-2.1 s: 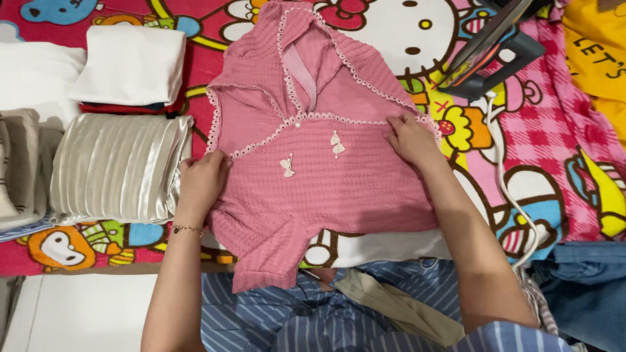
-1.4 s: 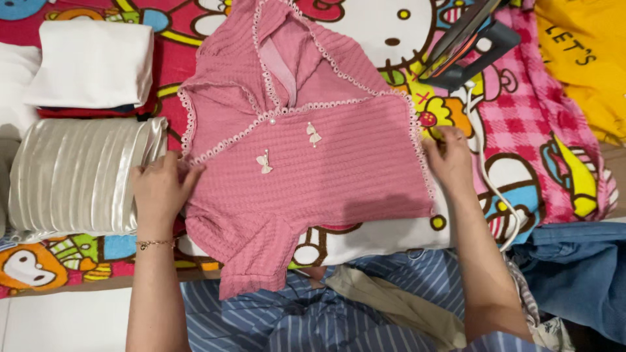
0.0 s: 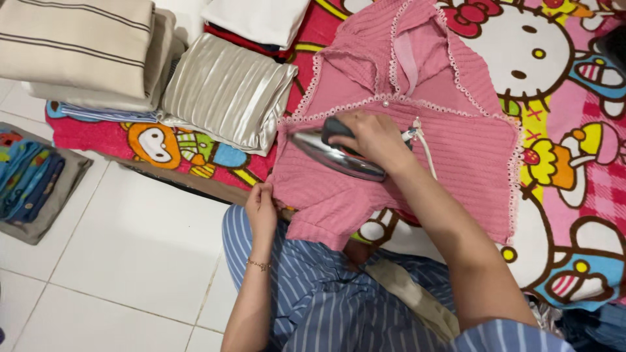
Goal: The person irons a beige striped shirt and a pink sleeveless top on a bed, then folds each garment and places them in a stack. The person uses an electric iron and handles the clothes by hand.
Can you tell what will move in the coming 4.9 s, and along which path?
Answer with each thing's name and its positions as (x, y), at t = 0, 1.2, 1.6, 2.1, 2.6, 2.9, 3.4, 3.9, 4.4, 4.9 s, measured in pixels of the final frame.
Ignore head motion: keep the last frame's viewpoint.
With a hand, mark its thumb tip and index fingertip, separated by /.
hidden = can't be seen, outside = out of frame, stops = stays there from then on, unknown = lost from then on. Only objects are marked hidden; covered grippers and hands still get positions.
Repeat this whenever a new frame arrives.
pink lace-trimmed top: (401, 132) (418, 122) (418, 122) (418, 122) (418, 122) (418, 122) (418, 122) (418, 122) (407, 117) (397, 93)
electric iron: (340, 152) (482, 168) (492, 219) (488, 196) (468, 153) (471, 204) (456, 155) (460, 181) (464, 183) (472, 181)
left hand: (265, 185)/(274, 192) (364, 148)/(357, 122) (367, 154)/(358, 127) (366, 152)/(357, 125) (366, 146)/(357, 120) (333, 134)/(318, 113) (328, 132)/(314, 113) (413, 138)/(417, 134) (347, 86)/(351, 66) (327, 67)/(329, 55)
right hand: (330, 145)/(338, 120) (485, 146)/(512, 143) (499, 194)/(528, 188) (494, 172)/(524, 171) (472, 129)/(500, 127) (473, 182)/(499, 176) (458, 132)/(487, 127) (465, 157)/(493, 157) (460, 153)/(492, 145) (400, 67)/(390, 66)

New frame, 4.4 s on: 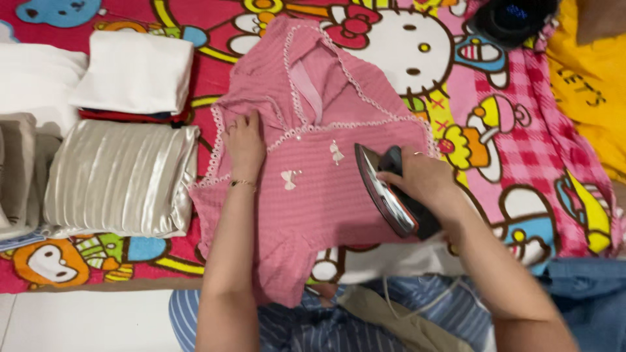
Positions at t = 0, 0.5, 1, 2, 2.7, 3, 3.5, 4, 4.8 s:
pink lace-trimmed top: (319, 149) (301, 128) (306, 134) (312, 118) (313, 129) (316, 127) (312, 122) (313, 130) (313, 117)
left hand: (255, 125)/(253, 104) (228, 111)/(227, 98) (212, 113)/(216, 106) (211, 83)/(193, 80) (312, 137)/(318, 132) (313, 135)/(320, 125) (310, 124)/(305, 130) (317, 128)/(307, 121) (317, 124)/(318, 111)
right hand: (379, 168)/(405, 153) (304, 91)/(295, 92) (407, 115)/(408, 109) (400, 68)/(405, 44) (395, 127)/(395, 111) (395, 134)/(400, 112) (421, 126)/(421, 119) (406, 99)/(412, 103) (391, 115)/(393, 100)

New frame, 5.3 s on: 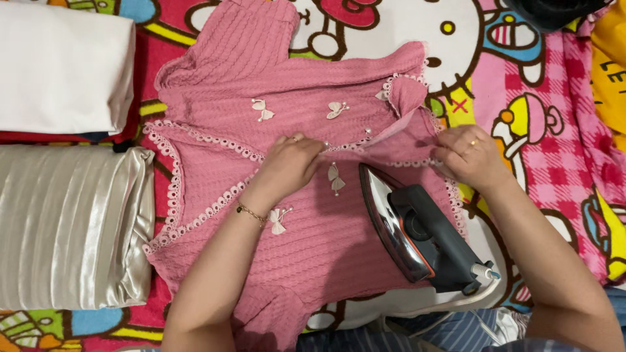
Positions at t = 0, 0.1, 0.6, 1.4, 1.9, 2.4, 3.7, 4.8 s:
pink lace-trimmed top: (315, 176) (319, 176) (319, 172) (310, 169) (307, 180) (301, 178) (295, 201) (302, 185)
electric iron: (417, 227) (417, 227) (417, 227) (417, 227) (417, 227) (417, 227) (404, 245) (216, 340)
left hand: (326, 161)/(323, 152) (327, 159)/(322, 154) (324, 157)/(316, 151) (317, 150)/(297, 108) (288, 146)/(271, 113) (232, 233)/(210, 206) (219, 235)/(199, 213) outside
right hand: (433, 155)/(437, 150) (427, 150)/(428, 141) (429, 141)/(439, 129) (407, 61)/(413, 46) (426, 147)/(432, 134) (431, 170)/(430, 152) (409, 236)/(423, 189) (211, 318)/(198, 289)

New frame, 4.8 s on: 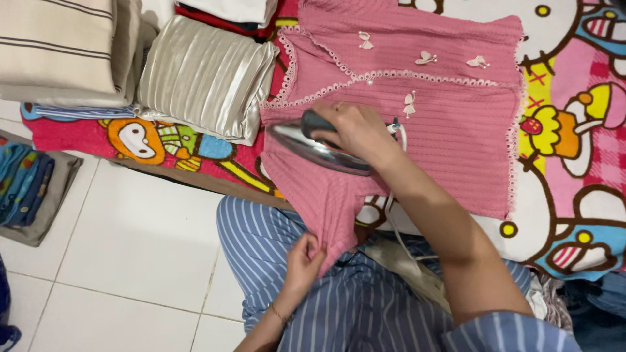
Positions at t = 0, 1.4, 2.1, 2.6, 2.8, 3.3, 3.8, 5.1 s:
pink lace-trimmed top: (391, 96) (396, 115) (396, 115) (396, 115) (396, 115) (399, 116) (407, 124) (409, 131)
electric iron: (323, 145) outside outside outside stops
left hand: (323, 245)/(315, 248) (305, 225)/(318, 202) (295, 207)/(309, 183) (286, 199)/(300, 174) (282, 201)/(297, 175) (277, 203)/(290, 184) (309, 221)/(321, 209) (324, 103)/(327, 86)
right hand: (316, 142)/(315, 115) outside outside outside outside (532, 219)/(514, 202) (549, 245)/(524, 221) (505, 126)/(518, 111)

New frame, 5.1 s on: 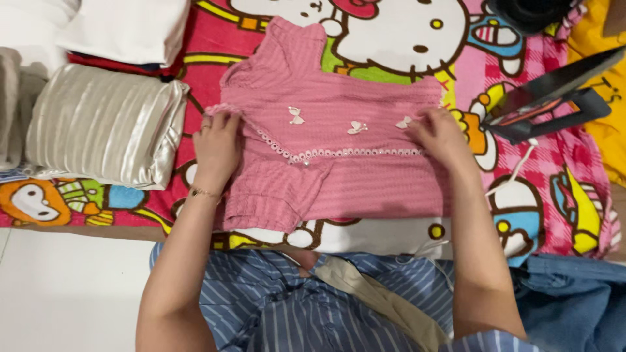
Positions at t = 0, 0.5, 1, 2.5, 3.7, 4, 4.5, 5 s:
electric iron: (550, 100) (550, 100) (550, 100) (550, 100) (550, 100) (548, 92) (278, 92) (307, 81)
left hand: (233, 133)/(233, 117) (213, 129)/(215, 119) (249, 74)/(238, 65) (372, 166)/(377, 157) (261, 122)/(255, 105) (247, 121)/(246, 117) (217, 123)/(215, 115) (219, 121)/(222, 112)
right hand: (412, 131)/(423, 115) (404, 159)/(416, 121) (436, 141)/(459, 147) (429, 87)/(428, 81) (601, 126)/(612, 127) (580, 83)/(576, 85) (274, 86)/(289, 64) (296, 67)/(315, 47)

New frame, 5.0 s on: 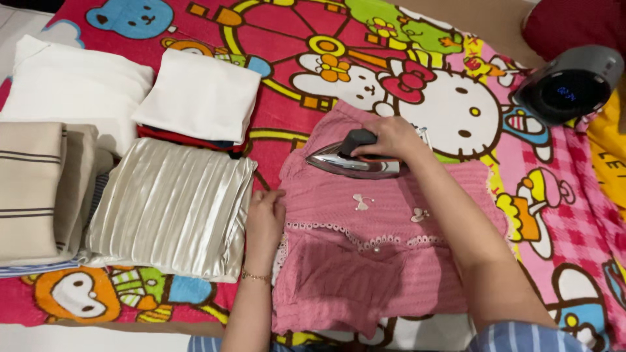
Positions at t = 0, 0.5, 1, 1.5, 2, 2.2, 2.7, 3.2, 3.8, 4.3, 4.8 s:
pink lace-trimmed top: (386, 233) (386, 233) (386, 233) (386, 233) (386, 233) (386, 233) (386, 233) (384, 218) (388, 223) (387, 218) (385, 224)
electric iron: (357, 156) (363, 171) (480, 178) outside (600, 182) (598, 178) (606, 187) stops
left hand: (279, 202)/(282, 192) (278, 197)/(281, 189) (278, 197)/(282, 190) (370, 193)/(369, 172) (428, 210)/(421, 183) (431, 205)/(423, 180) (370, 263)/(359, 237) (323, 266)/(311, 251) (334, 290)/(330, 265) (323, 252)/(318, 240) (320, 271)/(302, 253)
right hand: (355, 149)/(372, 129) (362, 164)/(382, 147) (481, 165)/(509, 161) outside (600, 191)/(618, 193) (609, 191)/outside outside (386, 289)/(390, 251) (377, 280)/(378, 265) (400, 270)/(393, 253) (380, 280)/(397, 235)

